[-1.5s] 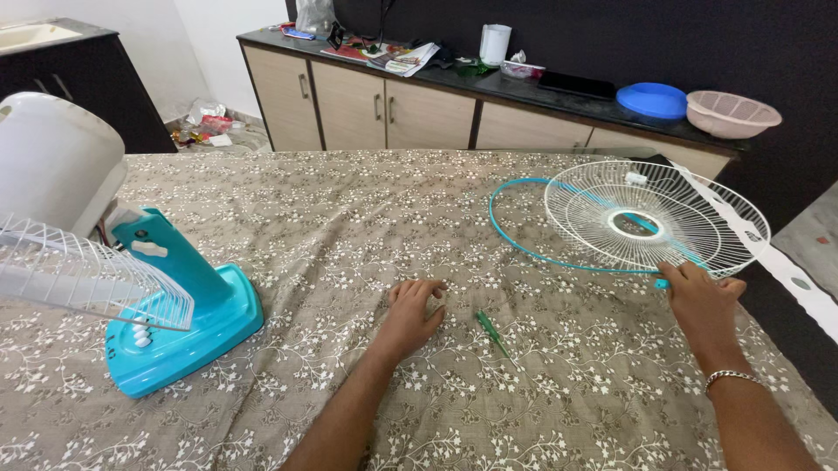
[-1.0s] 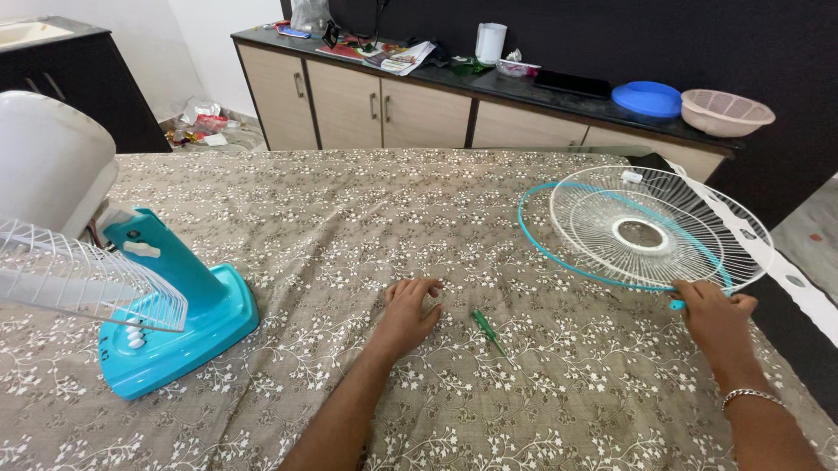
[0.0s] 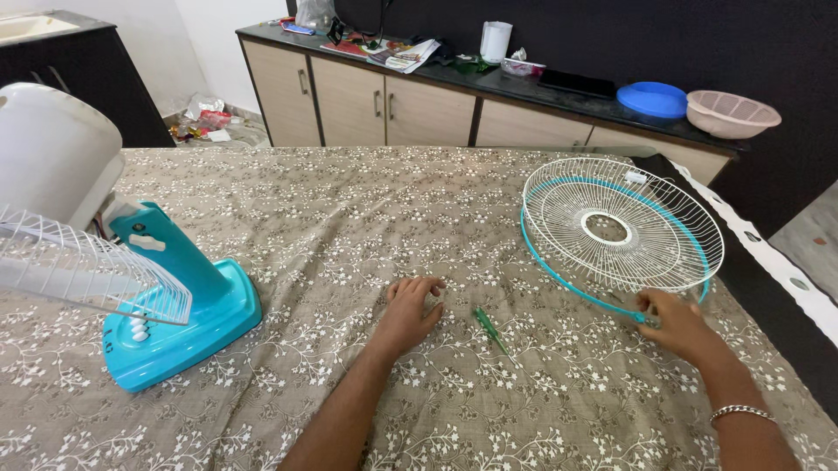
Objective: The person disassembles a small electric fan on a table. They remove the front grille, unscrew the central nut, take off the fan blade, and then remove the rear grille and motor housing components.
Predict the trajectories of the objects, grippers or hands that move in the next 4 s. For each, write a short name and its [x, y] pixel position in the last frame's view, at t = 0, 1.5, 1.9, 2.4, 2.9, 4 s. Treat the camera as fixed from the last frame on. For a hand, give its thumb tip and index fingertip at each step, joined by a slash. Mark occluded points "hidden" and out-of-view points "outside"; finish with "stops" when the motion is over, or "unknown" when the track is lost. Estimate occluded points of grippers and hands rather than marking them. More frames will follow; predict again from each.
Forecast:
right hand: [635, 330]/[637, 314] [625, 324]/[619, 311] [593, 294]/[594, 295] [570, 288]/[572, 284] [553, 285]/[557, 281] [546, 287]/[540, 278]

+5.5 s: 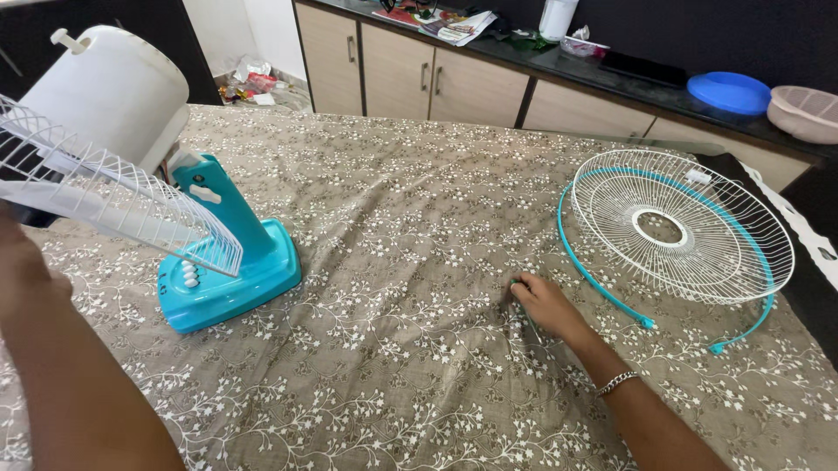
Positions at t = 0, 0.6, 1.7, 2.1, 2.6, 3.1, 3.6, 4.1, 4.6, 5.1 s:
green screwdriver: [530, 323] hidden [524, 258] [538, 212] [562, 220] [578, 256] [589, 292] [580, 315] [632, 306] [608, 328]
teal and white table fan: [164, 187] [167, 185] [221, 171] [274, 171] [342, 183] [378, 202] [412, 217] [424, 229] [431, 243] [432, 245]
left hand: outside/[26, 226] [118, 191]/[113, 185] [111, 211]/[49, 218] [148, 165]/[100, 173] [214, 149]/[166, 147] [264, 153]/[235, 144] [347, 157]/[332, 147] [374, 153]/[371, 145] [403, 150]/[400, 133] [410, 160]/[400, 129]
right hand: [516, 287]/[509, 294] [522, 281]/[510, 287] [484, 270]/[501, 246] [497, 227]/[522, 179] [514, 235]/[550, 188] [546, 262]/[567, 229] [561, 284]/[577, 273] [569, 301]/[571, 292] [629, 294]/[618, 296] [596, 326]/[604, 299]

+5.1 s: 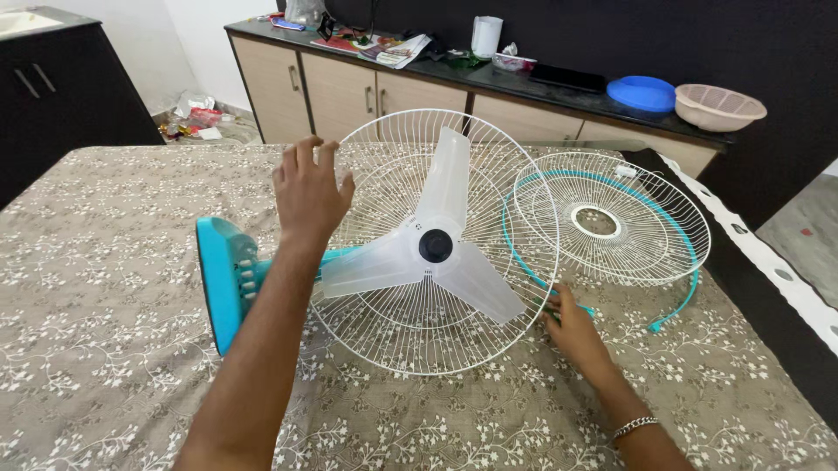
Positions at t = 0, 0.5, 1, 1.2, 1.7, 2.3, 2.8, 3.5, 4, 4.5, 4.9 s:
left hand: [348, 176]/[333, 147] [441, 249]/[442, 218] [456, 263]/[443, 210] [450, 267]/[441, 211] [446, 267]/[425, 226] [461, 257]/[422, 236] [457, 235]/[424, 241] [453, 235]/[420, 245] [455, 241]/[413, 237] [445, 242]/[414, 237] [444, 248]/[412, 238]
right hand: [543, 314]/[547, 289] [543, 259]/[563, 244] [460, 306]/[482, 273] [443, 330]/[484, 271] [470, 315]/[494, 257] [456, 318]/[495, 266] [468, 309]/[492, 253] [491, 294]/[492, 234] [475, 285]/[492, 234] [484, 260]/[478, 211] [484, 217]/[494, 177]

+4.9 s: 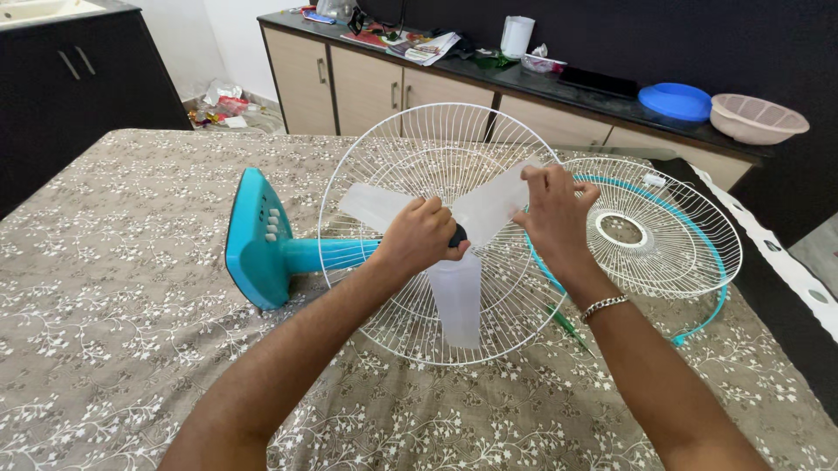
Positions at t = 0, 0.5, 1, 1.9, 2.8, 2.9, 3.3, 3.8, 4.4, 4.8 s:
left hand: [467, 246]/[435, 234] [463, 254]/[440, 231] [435, 254]/[449, 228] [423, 258]/[390, 261] [339, 188]/[336, 181] [338, 188]/[338, 184] [346, 192]/[326, 170] [440, 215]/[425, 193] [429, 232]/[411, 245] [431, 282]/[412, 291]
right hand: [508, 217]/[521, 177] [498, 176]/[494, 157] [431, 191]/[428, 186] [459, 270]/[471, 246] [451, 273]/[464, 237] [451, 271]/[459, 237] [454, 263]/[452, 233] [447, 262]/[439, 250] [439, 253]/[468, 236] [443, 258]/[446, 241]

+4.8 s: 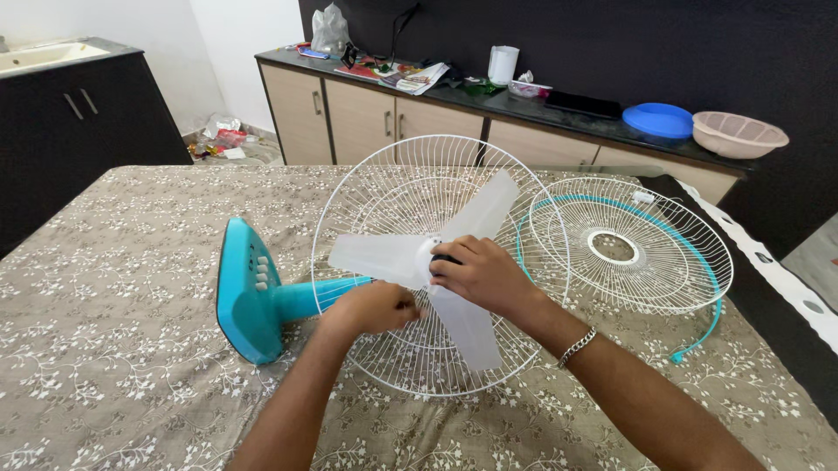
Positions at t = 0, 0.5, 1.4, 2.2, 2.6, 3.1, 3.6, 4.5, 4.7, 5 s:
black blade nut: [441, 263] [445, 269] [446, 265] [444, 268] [444, 269] [446, 264] [443, 268] [516, 250] [568, 262] [622, 267]
left hand: [424, 310]/[405, 319] [432, 262]/[426, 223] [428, 280]/[414, 265] [407, 304]/[385, 298] [418, 264]/[387, 251] [429, 261]/[426, 252] [426, 256]/[435, 256] [442, 270]/[435, 258] [445, 268]/[442, 263] [445, 268]/[446, 266]
right hand: [434, 286]/[437, 269] [438, 290]/[451, 264] [439, 284]/[456, 260] [434, 288]/[458, 262] [434, 289]/[447, 257] [436, 283]/[449, 262] [434, 287]/[444, 258] [524, 247]/[518, 243] [578, 255]/[570, 254] [609, 265]/[623, 262]

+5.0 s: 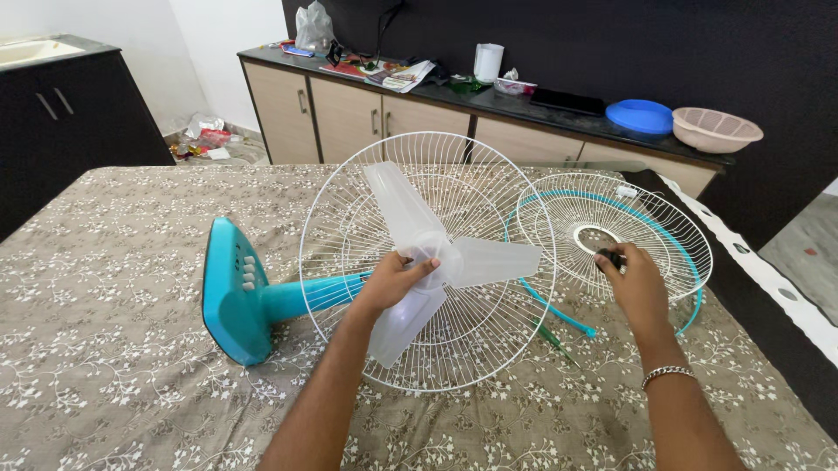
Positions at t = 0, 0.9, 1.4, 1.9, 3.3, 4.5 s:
black blade nut: [609, 259] [603, 288] [603, 288] [603, 288] [603, 288] hidden
translucent three-wing fan blade: [432, 260] [433, 262] [433, 262] [442, 272] [624, 253] [610, 252]
left hand: [435, 265]/[436, 263] [436, 265]/[438, 263] [437, 266]/[437, 257] [442, 261]/[442, 229] [420, 271]/[411, 251] [306, 268]/[303, 252]
right hand: [596, 257]/[610, 254] [585, 313]/[593, 309] [545, 279]/[563, 269] [506, 295]/[520, 264] [645, 280]/[646, 279] [521, 315]/[512, 303]

